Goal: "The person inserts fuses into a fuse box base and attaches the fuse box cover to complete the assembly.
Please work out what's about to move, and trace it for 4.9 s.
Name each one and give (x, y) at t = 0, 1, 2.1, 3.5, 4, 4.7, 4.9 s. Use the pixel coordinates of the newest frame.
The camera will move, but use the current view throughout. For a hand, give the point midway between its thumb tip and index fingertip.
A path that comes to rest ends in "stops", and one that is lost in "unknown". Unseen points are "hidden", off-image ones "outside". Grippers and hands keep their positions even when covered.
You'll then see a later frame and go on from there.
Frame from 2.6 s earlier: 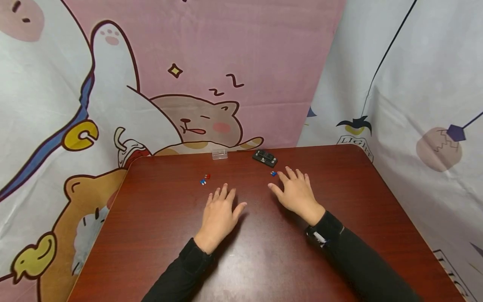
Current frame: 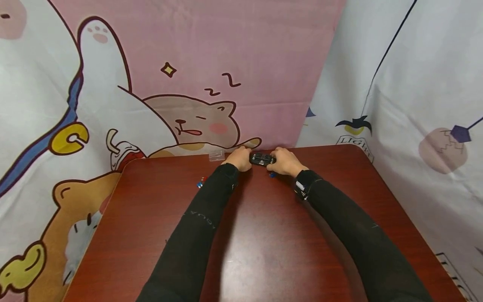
black fuse box base: (262, 159) (248, 179) (248, 196) stops
left hand: (250, 158) (238, 183) (237, 200) stops
right hand: (269, 163) (255, 180) (254, 198) (282, 168) (288, 168) stops

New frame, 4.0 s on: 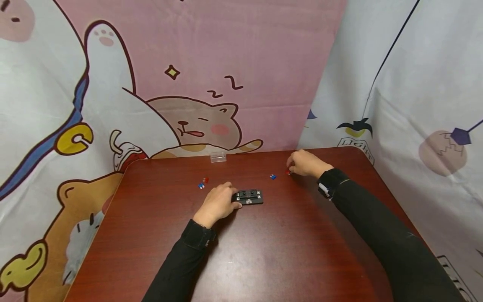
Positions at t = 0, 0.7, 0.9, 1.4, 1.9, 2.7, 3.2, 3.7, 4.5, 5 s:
red blade fuse: (289, 174) (288, 173) (288, 173) (288, 173) (274, 173) (253, 188) stops
right hand: (289, 169) (287, 172) (287, 172) (288, 172) (276, 174) (253, 189) stops

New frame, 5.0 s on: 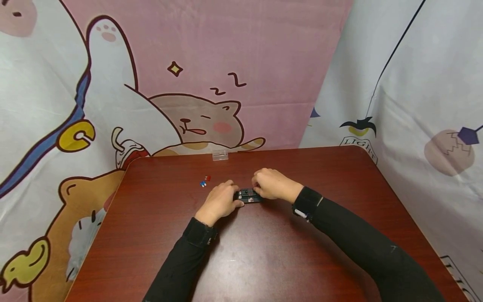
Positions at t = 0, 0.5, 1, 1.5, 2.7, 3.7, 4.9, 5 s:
blue blade fuse: hidden hidden hidden hidden (275, 175) (274, 173) (255, 190) (255, 190)
right hand: (254, 191) (254, 191) (256, 187) (269, 173) (276, 177) (274, 174) (256, 194) (255, 194)

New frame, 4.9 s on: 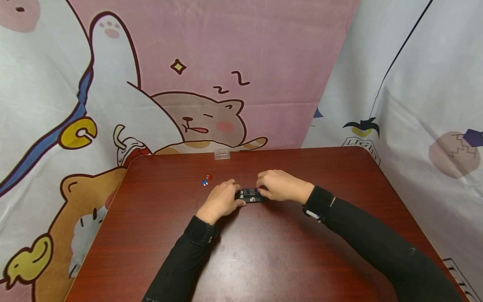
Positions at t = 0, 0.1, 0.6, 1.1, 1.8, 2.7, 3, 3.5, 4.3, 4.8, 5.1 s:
left hand: (242, 199) (242, 199) (243, 199) (243, 199) (243, 199) (243, 198) (243, 198) (243, 198) (243, 198) (231, 189) (201, 179)

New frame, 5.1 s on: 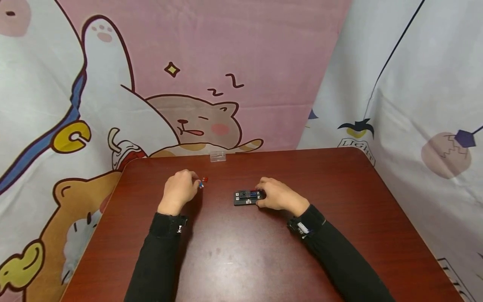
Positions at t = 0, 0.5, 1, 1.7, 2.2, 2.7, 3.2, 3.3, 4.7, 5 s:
blue blade fuse: (201, 185) (201, 185) (201, 185) (201, 185) (202, 180) (224, 181) (240, 188) (241, 189) stops
left hand: (197, 181) (196, 183) (196, 185) (196, 185) (196, 182) (220, 182) (238, 188) (240, 189) stops

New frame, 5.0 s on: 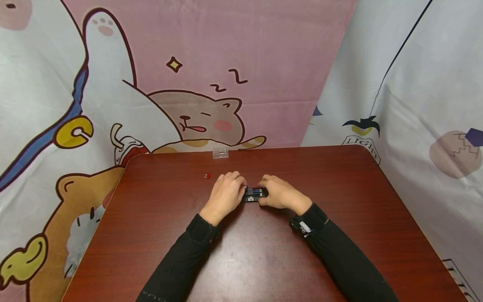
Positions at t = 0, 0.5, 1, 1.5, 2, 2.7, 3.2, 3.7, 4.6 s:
left hand: (244, 188) (244, 188) (244, 189) (244, 189) (244, 189) (231, 181) (206, 172) stops

